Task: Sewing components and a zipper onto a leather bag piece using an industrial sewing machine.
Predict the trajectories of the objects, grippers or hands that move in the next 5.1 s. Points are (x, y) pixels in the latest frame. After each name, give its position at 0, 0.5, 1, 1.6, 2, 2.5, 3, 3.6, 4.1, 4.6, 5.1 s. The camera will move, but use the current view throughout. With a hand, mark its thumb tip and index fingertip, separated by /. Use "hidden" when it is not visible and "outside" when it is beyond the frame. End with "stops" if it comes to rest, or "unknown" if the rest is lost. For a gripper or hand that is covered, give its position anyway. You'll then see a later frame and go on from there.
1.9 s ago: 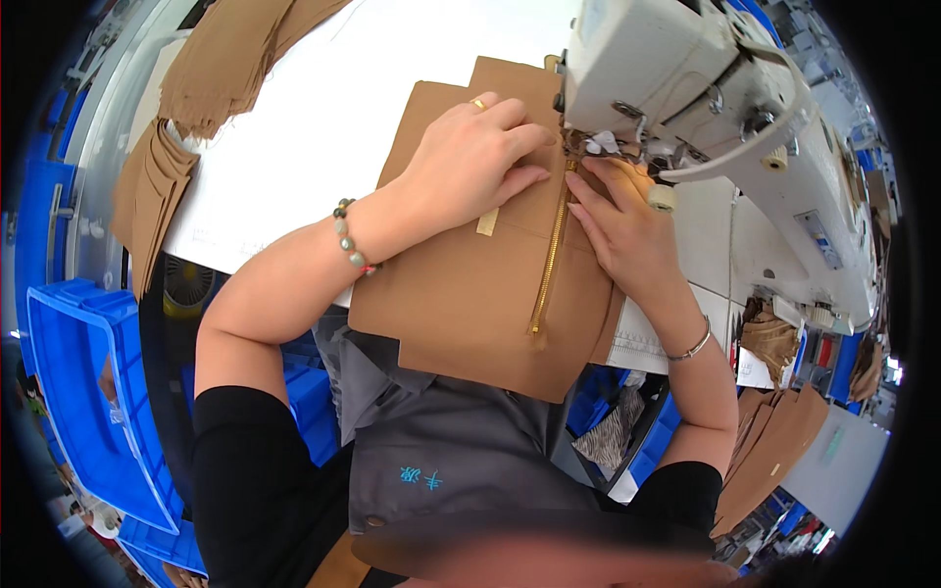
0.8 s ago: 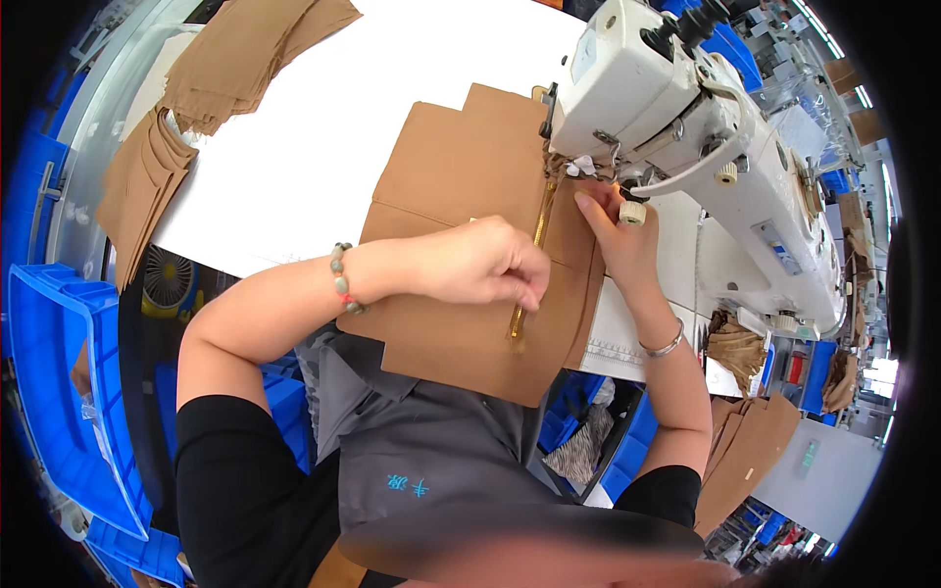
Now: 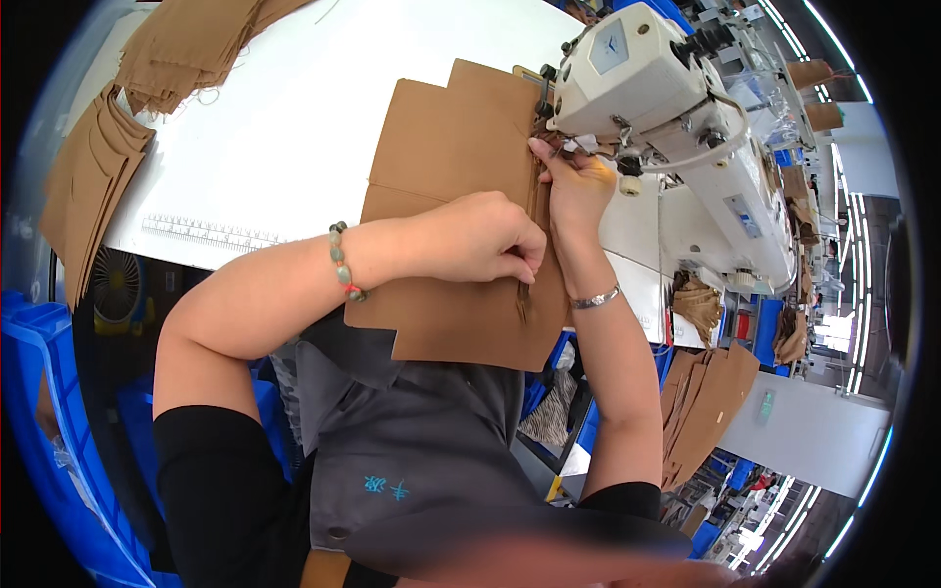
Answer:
thin brown sewing thread: hidden hidden (532, 249) (543, 254) (554, 266) (552, 257) (528, 150) stops
left hand: (522, 277)/(518, 272) (535, 253)/(542, 248) (524, 243)/(529, 241) (529, 249)/(533, 248) (528, 249)/(526, 252) (533, 245)/(531, 246) (513, 153)/(498, 153) (515, 151)/(506, 153) stops
right hand: (532, 140)/(540, 138) (639, 289)/(627, 294) (621, 371)/(623, 359) (555, 290)/(578, 274) (575, 268)/(570, 276) (572, 268)/(576, 271) (815, 265)/(806, 270) (797, 279)/(784, 288) (798, 283)/(785, 288) (802, 282)/(784, 282) (800, 282)/(788, 289)

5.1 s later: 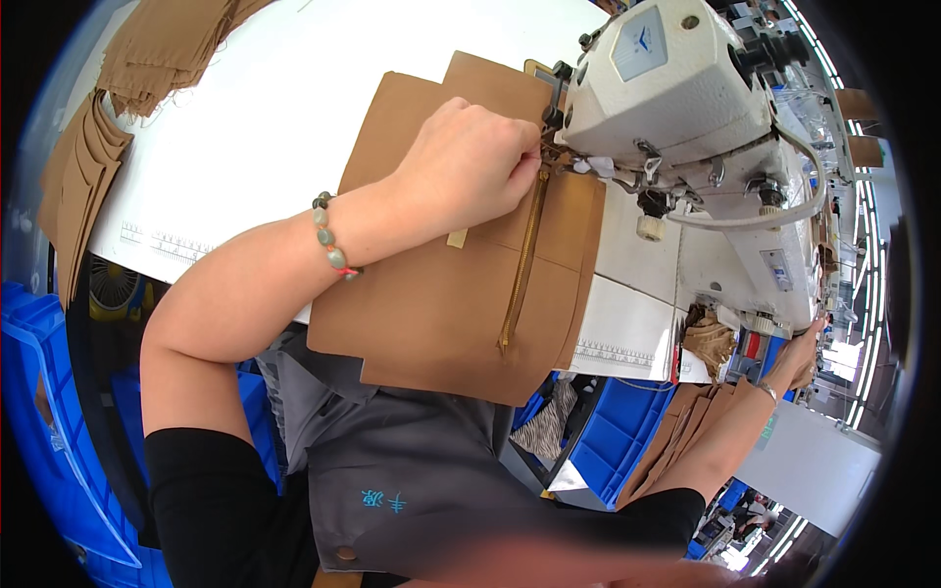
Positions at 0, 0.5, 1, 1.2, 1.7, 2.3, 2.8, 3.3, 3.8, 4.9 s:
red-handled thread snips: (678, 354) (678, 354) (678, 354) (678, 354) (678, 354) (678, 354) hidden hidden hidden (673, 334)
thin brown sewing thread: (543, 154) (547, 155) (543, 157) (547, 163) (547, 163) (548, 158) (546, 156) (549, 163) (550, 167) (550, 205)
left hand: (524, 156)/(514, 160) (530, 158)/(526, 158) (528, 160)/(524, 159) (527, 162)/(524, 162) (527, 158)/(525, 156) (530, 158)/(520, 169) (536, 154)/(522, 156) (537, 159)/(520, 165) (532, 161)/(518, 155) (537, 201)/(534, 198)
right hand: (817, 319)/(804, 323) (681, 291)/(682, 279) (558, 188)/(563, 195) (551, 176)/(549, 176) (565, 169)/(558, 167) (644, 386)/(646, 391) (631, 295)/(639, 275) (552, 175)/(557, 177) (554, 170)/(562, 171) (673, 331)/(680, 325)

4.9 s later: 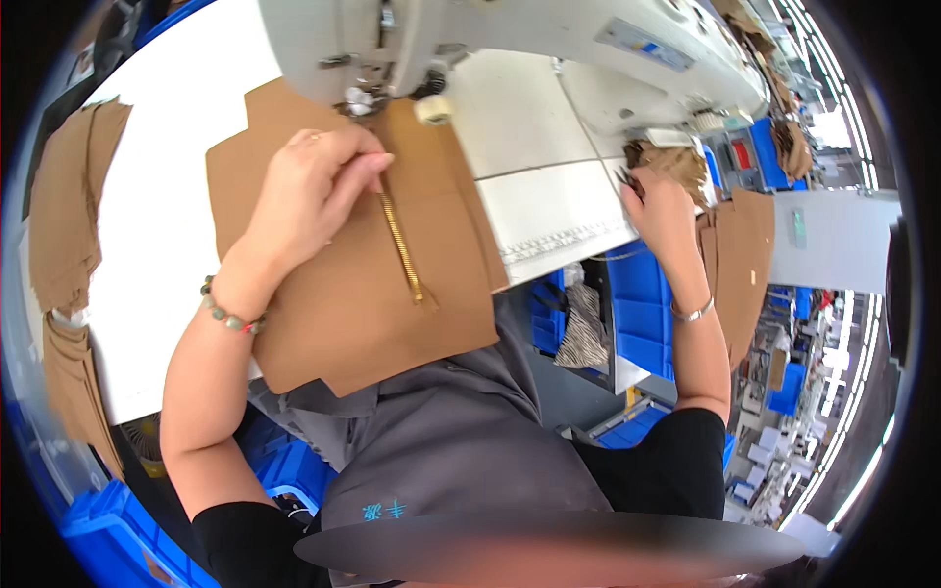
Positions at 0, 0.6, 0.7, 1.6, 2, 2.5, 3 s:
red-handled thread snips: (631, 185) (600, 208) (591, 206) (480, 189) (461, 184) (563, 133) (563, 133)
thin brown sewing thread: (391, 154) (399, 161) (400, 159) (405, 153) (416, 177) (355, 126) (361, 125)
left hand: (376, 160)/(374, 159) (386, 165)/(386, 181) (390, 162)/(392, 180) (396, 157)/(400, 172) (398, 179)/(398, 189) (339, 134)/(339, 144) (350, 131)/(348, 134)
right hand: (628, 183)/(633, 173) (592, 175)/(575, 173) (528, 196)/(519, 180) (432, 184)/(441, 170) (423, 176)/(436, 174) (635, 119)/(654, 99) (762, 103)/(747, 93)

